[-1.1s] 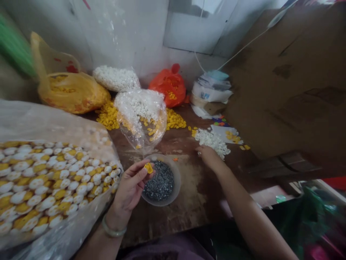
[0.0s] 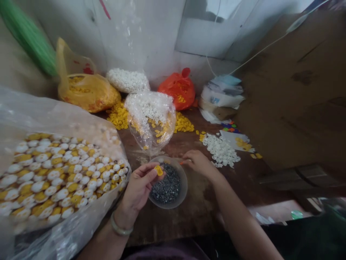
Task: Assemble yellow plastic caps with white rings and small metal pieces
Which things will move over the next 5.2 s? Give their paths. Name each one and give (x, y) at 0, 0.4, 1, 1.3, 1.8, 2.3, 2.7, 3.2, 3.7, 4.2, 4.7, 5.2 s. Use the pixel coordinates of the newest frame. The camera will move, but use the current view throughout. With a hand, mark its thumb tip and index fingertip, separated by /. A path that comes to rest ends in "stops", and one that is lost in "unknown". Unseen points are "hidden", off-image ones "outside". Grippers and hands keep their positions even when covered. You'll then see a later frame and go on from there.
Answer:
yellow plastic cap: (159, 170) (158, 170) (156, 168) (155, 167) (151, 166) (151, 166) (152, 168) (150, 168) (153, 169) (153, 169) (150, 166) (149, 164)
white plastic ring: (180, 162) (189, 161) stops
small yellow plastic piece: hidden hidden (166, 164) (159, 164) (153, 164) (154, 165) (174, 156) (172, 155) stops
small yellow plastic piece: hidden hidden hidden hidden hidden hidden hidden hidden hidden (148, 145) (153, 164) (149, 161)
left hand: (158, 170)/(157, 164) (157, 170)/(156, 163) (156, 169)/(154, 163) (156, 169)/(152, 162) (156, 169)/(149, 163) (156, 170)/(150, 163) (155, 167)/(150, 162) (152, 169)/(146, 162) (155, 170)/(150, 164) (153, 169)/(150, 163) (149, 166)/(146, 161) (152, 168)/(146, 162)
right hand: (184, 157)/(182, 157) (175, 133)/(172, 130) (164, 168)/(165, 159) (161, 168)/(157, 157) (158, 165)/(150, 163) (159, 164)/(151, 163) (175, 150)/(173, 151) (138, 148)/(136, 149) unknown

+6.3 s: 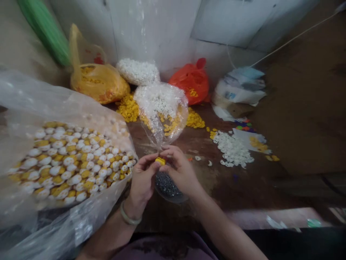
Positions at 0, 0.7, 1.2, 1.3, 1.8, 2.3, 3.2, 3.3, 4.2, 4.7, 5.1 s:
yellow plastic cap: (160, 162) (159, 160) (164, 161) (167, 161) (169, 167) (170, 168) (175, 169) (176, 169) (164, 164) (163, 159) (162, 159)
white plastic ring: (198, 158) (198, 158) (198, 158) (198, 158) (180, 160) (177, 165) (175, 167) (176, 166) (166, 161) (160, 158) (160, 156)
small yellow plastic piece: (161, 160) (160, 159) (165, 160) (167, 160) (170, 166) (171, 167) hidden hidden hidden hidden hidden
left hand: (162, 163)/(156, 156) (160, 161)/(154, 154) (164, 160)/(163, 156) (165, 161)/(164, 155) (170, 168)/(168, 160) (172, 172)/(168, 163) (167, 172)/(178, 171) (167, 171)/(176, 166) (166, 164)/(166, 159) (165, 158)/(164, 157) (164, 158)/(163, 155)
right hand: (159, 165)/(159, 157) (162, 160)/(161, 158) (196, 155)/(189, 151) (201, 158)/(194, 155) (180, 161)/(180, 158) (177, 165)/(178, 162) (173, 173)/(175, 168) (175, 173)/(175, 167) (180, 148)/(176, 144) (169, 117)/(166, 114) unknown

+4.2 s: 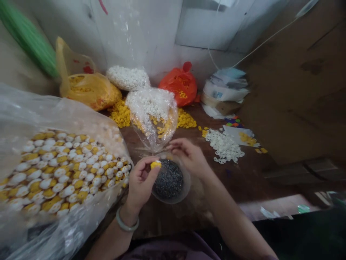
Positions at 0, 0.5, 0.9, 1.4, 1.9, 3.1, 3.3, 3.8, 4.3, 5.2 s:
yellow plastic cap: (156, 165) (155, 161) (154, 161) (154, 161) (153, 160) (152, 162) (151, 162) (151, 162) (146, 164) hidden
white plastic ring: (158, 162) (152, 160) (151, 159) (152, 159) (151, 159) hidden hidden hidden hidden hidden
left hand: (158, 166)/(158, 161) (156, 160)/(156, 159) (155, 160)/(155, 157) (155, 160)/(155, 157) (153, 159)/(154, 157) (158, 164)/(152, 159) (157, 164)/(151, 159) (156, 164)/(150, 160) (153, 164)/(143, 157) (132, 155)/(138, 155)
right hand: (171, 149)/(167, 145) (160, 120)/(157, 116) unknown

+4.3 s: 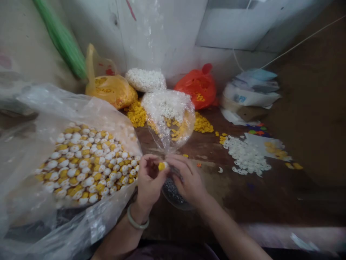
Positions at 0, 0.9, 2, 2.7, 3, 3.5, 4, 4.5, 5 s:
yellow plastic cap: hidden hidden hidden hidden (170, 165) (170, 165) (172, 170) stops
left hand: (169, 168)/(159, 159) (147, 156)/(153, 156) (156, 155)/(158, 161) (168, 162)/(167, 166) (171, 168)/(167, 160) (171, 167)/(167, 160) (172, 166)/(169, 163) (177, 171)/(175, 165) (180, 173)/(175, 165)
right hand: (173, 169)/(164, 160) (108, 150)/(100, 149) (158, 133)/(156, 134) (164, 164)/(163, 161) (210, 140)/(207, 139) (177, 179)/(178, 182) (184, 169)/(182, 173) (181, 169)/(177, 174) (180, 166)/(177, 171)

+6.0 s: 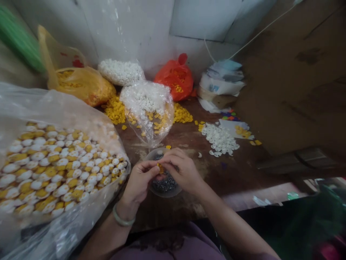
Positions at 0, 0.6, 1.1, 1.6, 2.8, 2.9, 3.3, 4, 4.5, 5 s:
yellow plastic cap: (161, 168) (158, 162) (156, 160) (157, 160) (154, 163) (154, 162) (157, 163) (165, 173) (159, 168) (149, 157)
small yellow plastic piece: hidden hidden (183, 121) (178, 138) (155, 161) (155, 161) (158, 162) hidden hidden hidden
white plastic ring: (200, 155) (200, 155) (200, 155) (200, 155) (200, 155) (200, 155) (201, 156) (171, 170) (163, 166) (152, 156)
left hand: (163, 168)/(160, 164) (159, 164)/(157, 157) (156, 160)/(155, 155) (157, 163)/(154, 155) (153, 164)/(152, 158) (153, 164)/(153, 158) (159, 164)/(155, 158) (167, 175)/(167, 171) (159, 167)/(162, 165) (153, 156)/(149, 154)
right hand: (164, 161)/(159, 164) (206, 151)/(200, 147) (182, 121)/(181, 119) (175, 137)/(176, 135) (153, 164)/(155, 155) (152, 164)/(154, 155) (200, 156)/(199, 151) (168, 173)/(166, 167) (161, 161)/(159, 161) (144, 125)/(146, 124)

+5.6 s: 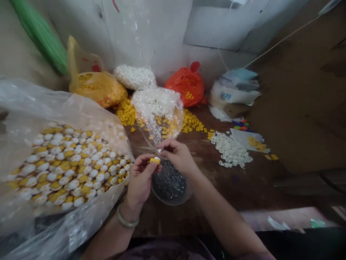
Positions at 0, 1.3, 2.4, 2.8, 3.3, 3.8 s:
yellow plastic cap: (155, 161) (163, 169) (161, 170) (154, 158) hidden hidden
white plastic piece: (159, 150) (164, 167) (164, 170) (158, 159) hidden hidden
left hand: (158, 162)/(153, 158) (166, 170)/(162, 170) (168, 175)/(160, 168) (149, 157)/(151, 157) (128, 151)/(138, 155) (134, 151)/(139, 154)
right hand: (159, 151)/(157, 147) (172, 169)/(165, 173) (169, 168)/(160, 167) (159, 159)/(148, 158) unknown

